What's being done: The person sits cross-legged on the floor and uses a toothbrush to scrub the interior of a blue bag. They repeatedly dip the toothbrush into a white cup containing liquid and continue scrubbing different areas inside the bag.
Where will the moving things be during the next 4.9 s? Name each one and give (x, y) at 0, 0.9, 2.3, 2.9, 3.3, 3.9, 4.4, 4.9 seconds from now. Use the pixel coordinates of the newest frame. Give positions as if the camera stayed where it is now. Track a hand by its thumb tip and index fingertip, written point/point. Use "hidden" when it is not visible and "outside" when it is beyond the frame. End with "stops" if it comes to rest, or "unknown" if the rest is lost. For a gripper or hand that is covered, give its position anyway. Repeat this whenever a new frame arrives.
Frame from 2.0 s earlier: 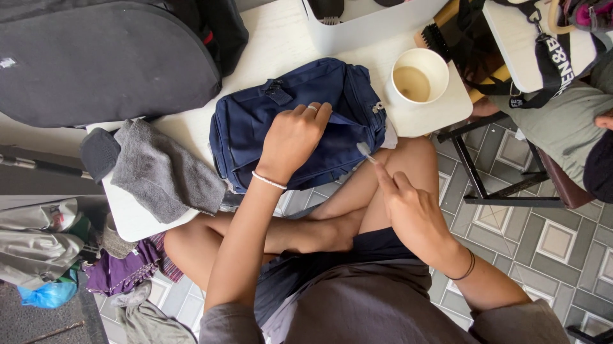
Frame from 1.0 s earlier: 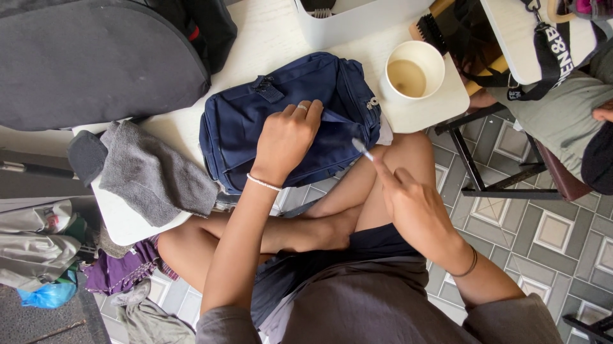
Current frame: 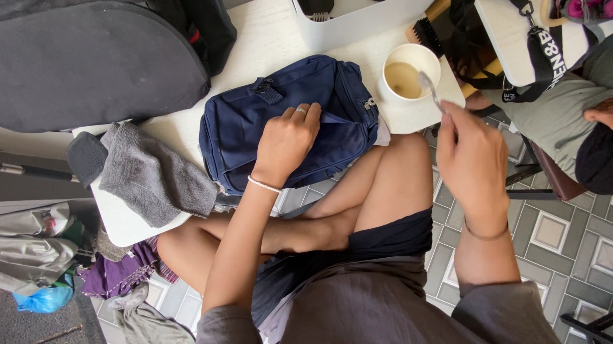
gray and white toothbrush: (432, 92) (408, 80) (385, 124) (354, 165) (353, 158) (333, 170) (337, 172) (318, 169)
left hand: (310, 111)/(309, 123) (317, 120)/(314, 118) (313, 112)/(310, 113) (313, 112)/(313, 113) (312, 114)/(311, 113) (311, 113)/(310, 114) (312, 112)/(312, 113) (296, 130)/(290, 121)
right hand: (451, 119)/(442, 102) (430, 82)/(417, 85) (412, 148)/(397, 136) (378, 193)/(363, 175) (371, 193)/(361, 169) (360, 196)/(344, 177) (363, 198)/(346, 179) (344, 191)/(328, 176)

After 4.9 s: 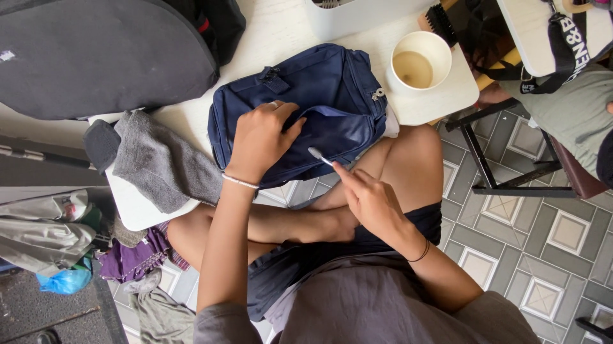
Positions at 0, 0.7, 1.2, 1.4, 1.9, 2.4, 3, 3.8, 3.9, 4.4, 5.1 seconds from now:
gray and white toothbrush: (324, 160) (300, 137) (288, 136) (278, 142) (279, 129) (284, 124) (278, 145) (296, 131) (291, 138) (294, 136) (330, 144)
left hand: (302, 120)/(297, 111) (274, 106)/(278, 105) (273, 105)/(276, 102) (273, 105)/(279, 104) (272, 105)/(277, 104) (274, 105)/(277, 105) stops
right hand: (349, 183)/(333, 167) (321, 161)/(308, 143) (311, 159)/(297, 139) (302, 164)/(288, 148) (300, 147)/(286, 133) (306, 142)/(291, 128) (307, 165)/(289, 147) (324, 147)/(306, 131) (319, 160)/(301, 142) (322, 156)/(305, 140) (355, 173)/(341, 151)

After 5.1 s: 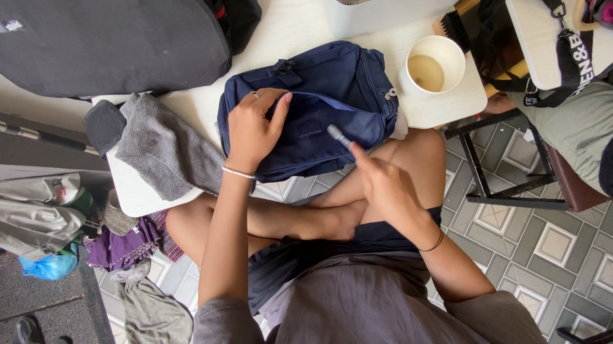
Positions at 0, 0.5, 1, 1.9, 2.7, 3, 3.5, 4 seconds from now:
gray and white toothbrush: (342, 140) (348, 157) (343, 158) (315, 167) (322, 150) (322, 144) (316, 115) (306, 114)
navy blue bag: (307, 110) (309, 112) (311, 112) (313, 114) (312, 112) (308, 111) (297, 101) (298, 103)
left hand: (290, 93)/(288, 96) (287, 95)/(283, 102) (284, 94)/(278, 113) (286, 94)/(265, 120) (284, 93)/(278, 113) (282, 92)/(280, 106) (276, 89)/(280, 87) (277, 93)/(278, 90)
right hand: (365, 170)/(352, 147) (371, 190)/(357, 167) (363, 186)/(351, 168) (342, 181)/(327, 168) (347, 168)/(331, 154) (345, 163)/(330, 150) (336, 141)/(325, 121) (326, 139)/(314, 121)

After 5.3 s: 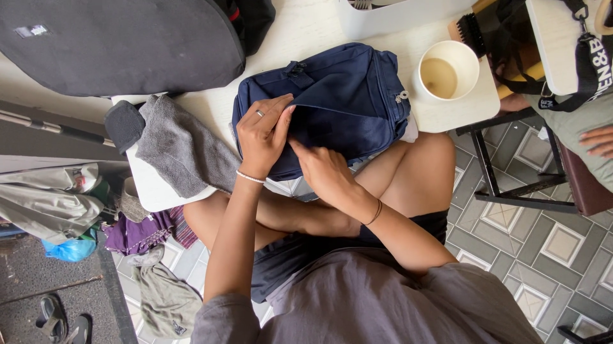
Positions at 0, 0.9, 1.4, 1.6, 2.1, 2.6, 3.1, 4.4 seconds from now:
gray and white toothbrush: (289, 140) (350, 139) (448, 74) (440, 81) (435, 83) (440, 82) (435, 71) (269, 93)
left hand: (292, 103)/(294, 98) (293, 103)/(294, 99) (296, 105)/(296, 101) (296, 105)/(297, 102) (298, 111)/(300, 106) (318, 133)/(324, 125) (283, 121)/(285, 105) (236, 115)/(233, 92)
right hand: (303, 157)/(289, 142) (372, 157)/(357, 139) (460, 83)/(456, 92) (451, 80)/(452, 102) (453, 83)/(446, 93) (458, 86)/(449, 89) (463, 87)/(447, 81) (296, 104)/(279, 95)

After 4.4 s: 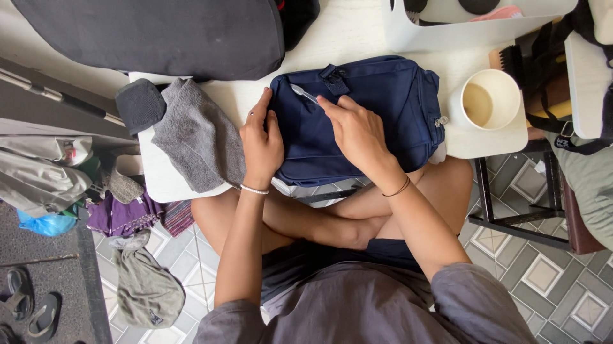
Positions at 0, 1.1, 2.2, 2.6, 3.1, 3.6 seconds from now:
gray and white toothbrush: (307, 97) (340, 119) (350, 113) (333, 117) (301, 104) (296, 141)
right hand: (335, 112)/(317, 100) (368, 134)/(351, 124) (375, 129)/(359, 117) (358, 135)/(341, 123) (329, 119)/(309, 106) (319, 162)/(302, 148)

